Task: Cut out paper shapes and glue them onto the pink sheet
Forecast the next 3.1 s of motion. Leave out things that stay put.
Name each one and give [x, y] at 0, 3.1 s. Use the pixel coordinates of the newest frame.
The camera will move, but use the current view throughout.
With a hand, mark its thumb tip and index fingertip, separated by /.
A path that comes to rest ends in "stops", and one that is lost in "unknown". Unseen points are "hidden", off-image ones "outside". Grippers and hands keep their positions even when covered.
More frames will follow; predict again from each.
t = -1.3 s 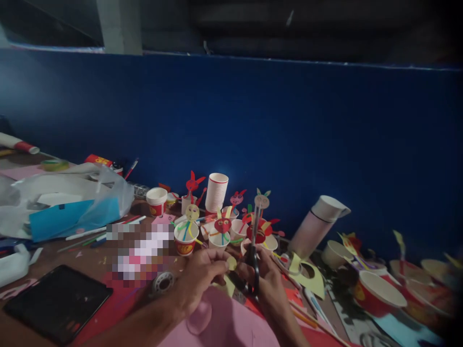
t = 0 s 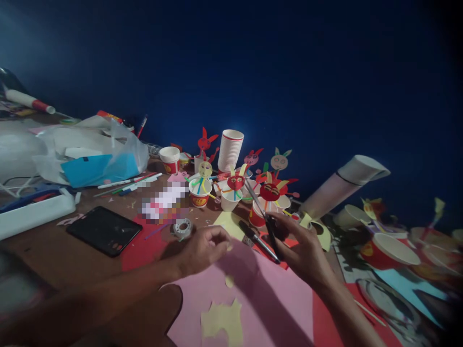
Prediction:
black-handled scissors: [267, 220] [299, 288]
small yellow paper circle: [229, 248] [224, 263]
left hand: [229, 241]/[228, 244] [225, 261]/[228, 254]
right hand: [270, 234]/[265, 217] [229, 258]/[226, 263]

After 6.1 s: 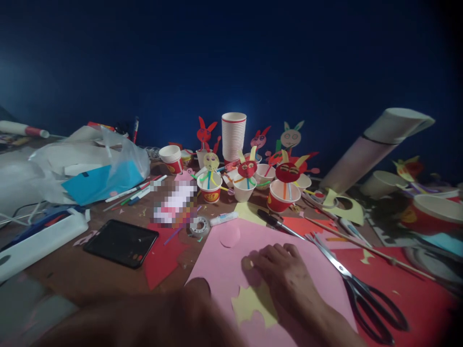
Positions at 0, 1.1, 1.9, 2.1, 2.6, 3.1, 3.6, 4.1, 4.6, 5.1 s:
white glue stick: [224, 219] [224, 219] [224, 219] [224, 219] [224, 219] [224, 219] [224, 219] [224, 219] [228, 216] [225, 205]
pink paper circle: [230, 236] [228, 238] [257, 251] [256, 253] [258, 258] [255, 258] [249, 250] [239, 246] [242, 249] [242, 249]
small yellow paper circle: [250, 263] [265, 263] [265, 255] [264, 254] [275, 249] hidden hidden hidden [274, 253] [274, 247]
right hand: [260, 264]/[252, 263] [272, 257]/[271, 260] [268, 253]/[267, 257] [269, 253]/[267, 256] [277, 247]/[274, 251] [267, 256]/[263, 258] [275, 249]/[274, 251] [277, 248]/[274, 250] [281, 246]/[277, 244] [297, 236]/[293, 237]

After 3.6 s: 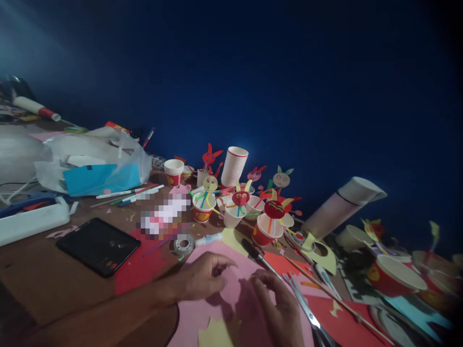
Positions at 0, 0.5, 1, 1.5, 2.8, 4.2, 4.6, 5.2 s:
white glue stick: [209, 239] [209, 239] [215, 239] [217, 227] [231, 278] [233, 293] [202, 318] [221, 264]
clear glue stick cap: hidden hidden hidden [226, 222] [245, 292] [245, 298] [331, 294] [298, 291]
pink paper circle: [229, 278] [219, 273] [221, 277] [221, 277] [221, 277] [221, 277] [221, 277] hidden
left hand: [226, 283]/[236, 277] [215, 279]/[228, 269] [214, 243]/[214, 238] [215, 231]/[221, 224] [231, 288]/[226, 278] [238, 306]/[235, 321] [204, 309]/[197, 342] [223, 275]/[222, 270]
right hand: [254, 281]/[252, 284] [255, 283]/[252, 285] [259, 281]/[256, 279] [275, 271]/[271, 273] [236, 292]/[232, 284] [248, 303]/[244, 295] [303, 292]/[297, 281] [273, 293]/[268, 279]

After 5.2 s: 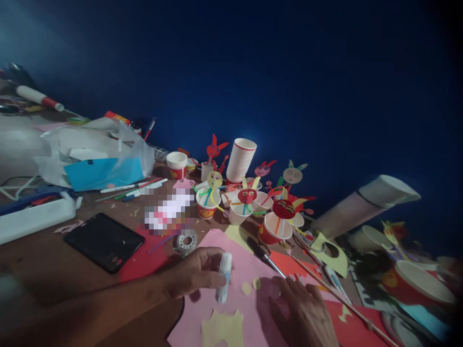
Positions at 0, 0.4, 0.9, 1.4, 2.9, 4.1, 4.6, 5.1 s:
white glue stick: [225, 278] [234, 287] [231, 285] [231, 271] [233, 265] [231, 270] [229, 269] [228, 267]
clear glue stick cap: [311, 302] [293, 296] [272, 289] stops
left hand: [227, 284]/[226, 275] [240, 295]/[235, 283] [236, 292]/[235, 284] [231, 272]/[234, 265] [218, 317]/[226, 308] [214, 310]/[220, 300] unknown
right hand: [278, 294]/[274, 280] [241, 326]/[238, 303] unknown

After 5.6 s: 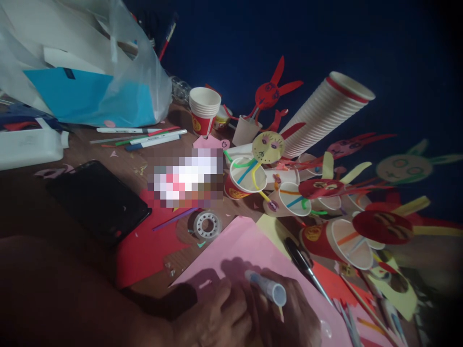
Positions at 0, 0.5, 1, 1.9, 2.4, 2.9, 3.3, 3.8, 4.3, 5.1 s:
white glue stick: [266, 287] [267, 287] [268, 285] [270, 280] [272, 281] [269, 283] [266, 285] [292, 288] [272, 285] [291, 293]
left hand: [241, 329]/[238, 320] [240, 334]/[238, 324] [239, 335]/[242, 324] [241, 338]/[250, 321] outside/[250, 321] outside/[248, 321] outside/[247, 326] outside/[245, 330] outside/[243, 327] outside/[250, 327]

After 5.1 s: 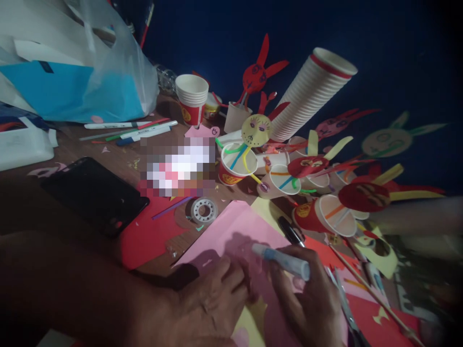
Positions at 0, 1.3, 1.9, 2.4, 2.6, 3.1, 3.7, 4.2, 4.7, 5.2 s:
white glue stick: [281, 260] [290, 264] [316, 270] [320, 265] [316, 258] [326, 268] [283, 214] [280, 212] stops
left hand: [244, 337]/[248, 293] [247, 340]/[246, 292] [241, 301]/[248, 280] [245, 342]/[257, 295] [256, 342]/[260, 291] [237, 280]/[247, 266] [240, 295]/[250, 272] [241, 341]/[254, 283] [246, 333]/[254, 282] outside/[250, 286]
right hand: [280, 260]/[284, 255] [281, 266]/[284, 259] [334, 276]/[320, 271] [330, 286]/[332, 264] [333, 288]/[330, 269] [323, 271]/[317, 258] [281, 220]/[279, 211] [292, 226]/[300, 201] [284, 269]/[277, 273] [288, 270]/[282, 276]

